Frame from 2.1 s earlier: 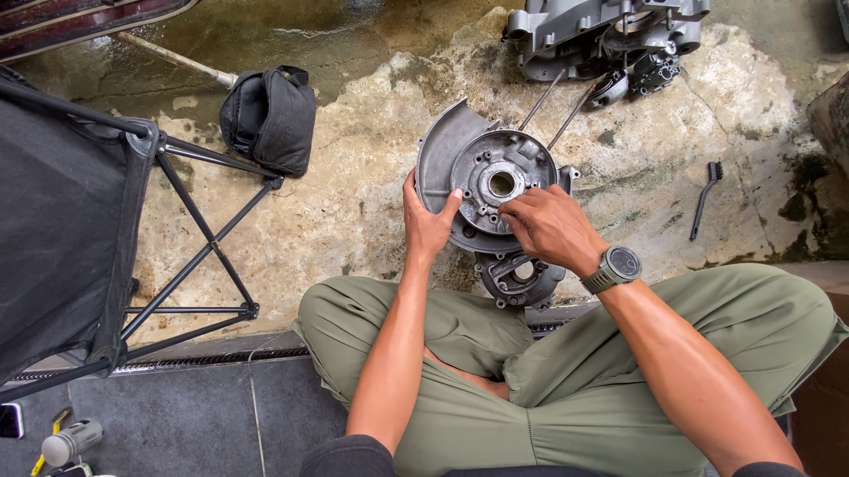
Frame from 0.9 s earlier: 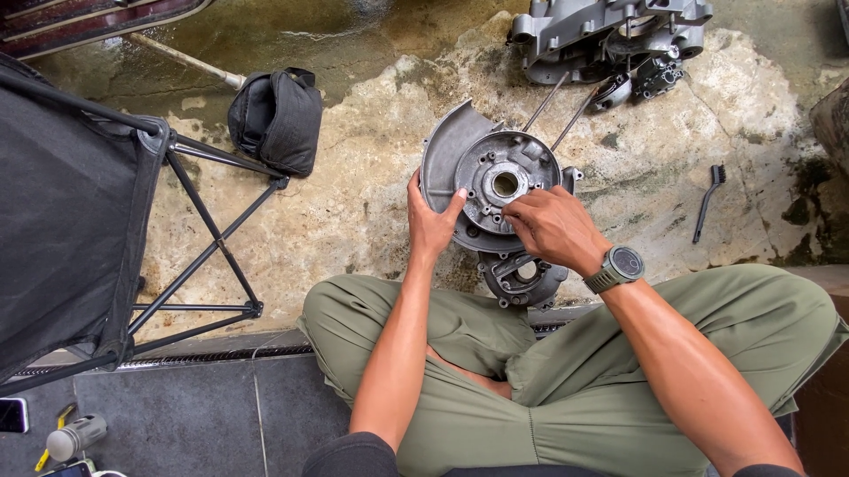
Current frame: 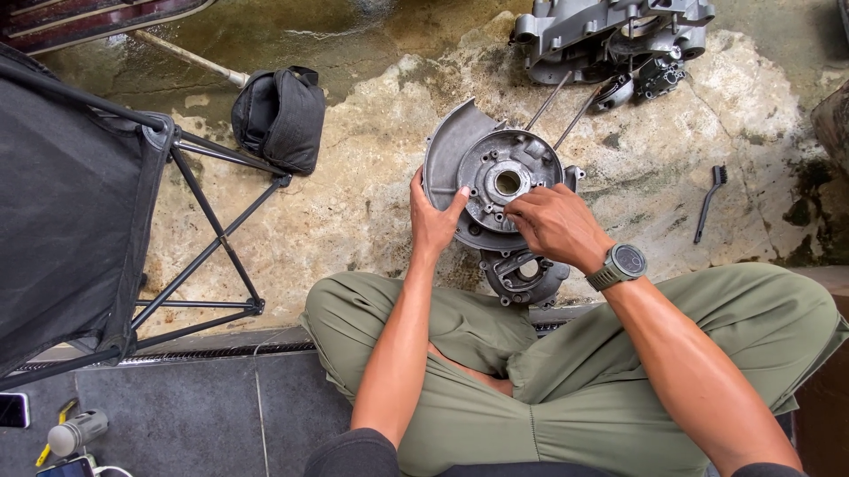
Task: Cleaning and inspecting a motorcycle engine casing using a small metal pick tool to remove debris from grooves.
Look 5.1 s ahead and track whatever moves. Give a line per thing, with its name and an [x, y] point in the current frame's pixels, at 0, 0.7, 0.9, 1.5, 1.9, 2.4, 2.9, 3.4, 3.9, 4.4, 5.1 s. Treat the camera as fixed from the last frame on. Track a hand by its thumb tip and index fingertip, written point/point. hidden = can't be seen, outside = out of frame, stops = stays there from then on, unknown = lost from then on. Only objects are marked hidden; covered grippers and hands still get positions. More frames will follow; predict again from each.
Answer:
grey metal engine casing half with round housing: [500, 191] [502, 192] [503, 191] [501, 188] [500, 187] [502, 187] [502, 185] [498, 183] [476, 131] stops
thin metal pick tool: hidden hidden hidden hidden hidden hidden hidden [532, 185] [583, 159] [598, 154] [527, 171]
left hand: [470, 188]/[426, 166] [469, 189]/[426, 166] [470, 188]/[425, 165] [474, 186]/[428, 166] [473, 185]/[428, 165] [473, 183]/[428, 163] [474, 181]/[428, 164] [465, 185]/[419, 157] [440, 163]/[360, 145] [439, 168]/[370, 165] [447, 164]/[369, 159]
right hand: [512, 216]/[515, 218] [515, 217]/[517, 219] [515, 214]/[517, 216] [513, 212]/[517, 214] [513, 213]/[515, 216] [516, 212]/[516, 215] [512, 213]/[514, 215] [546, 181]/[534, 180] [580, 155]/[564, 152] [608, 150]/[588, 148] [536, 182]/[526, 173]

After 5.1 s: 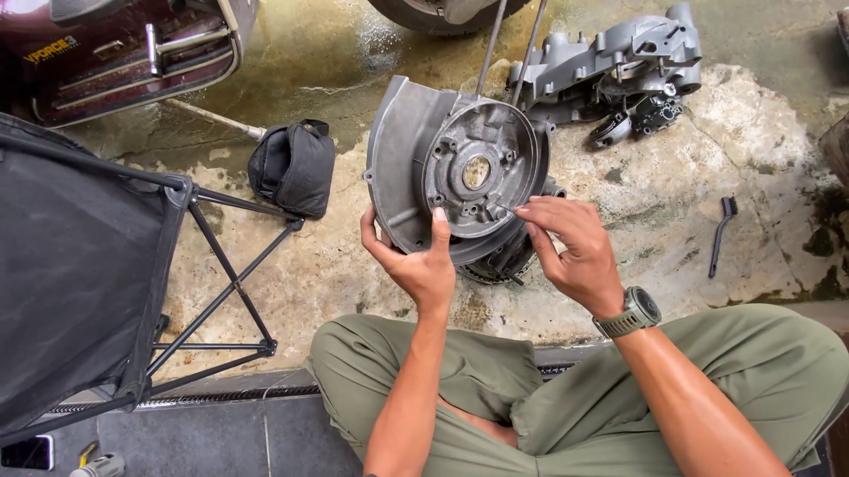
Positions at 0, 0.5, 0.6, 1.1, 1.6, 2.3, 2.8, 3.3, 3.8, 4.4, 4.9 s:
grey metal engine casing half with round housing: [467, 179] [472, 182] [473, 182] [482, 184] [484, 187] [480, 191] stops
left hand: [440, 207]/[366, 205] [447, 213]/[373, 208] [448, 215]/[374, 209] [463, 220]/[391, 205] [462, 221]/[391, 205] [460, 226]/[391, 209] [464, 232]/[394, 213] [460, 237]/[390, 220] stops
right hand: [528, 222]/[517, 213] [515, 229]/[508, 223] [517, 227]/[512, 222] [526, 227]/[520, 222] [521, 229]/[520, 226] stops

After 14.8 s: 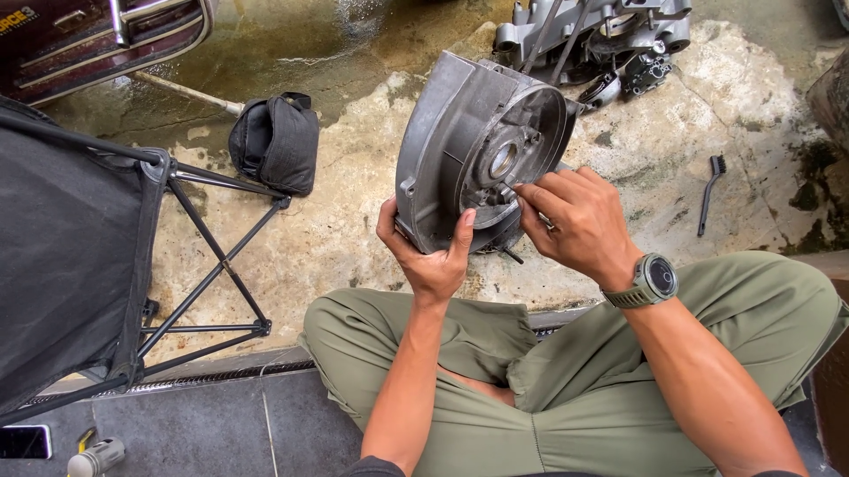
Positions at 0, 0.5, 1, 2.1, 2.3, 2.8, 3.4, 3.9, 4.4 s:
thin metal pick tool: [513, 191] [511, 189] [511, 191] [517, 192] [517, 192] [519, 189] [538, 184] [539, 187] [548, 196]
right hand: [520, 193]/[523, 197] [519, 192]/[520, 195] [519, 196]/[523, 198] [522, 194]/[527, 198] [523, 194]/[529, 200] [529, 192]/[532, 199] [548, 188]/[547, 193] [547, 190]/[546, 194] [550, 198]/[553, 199]

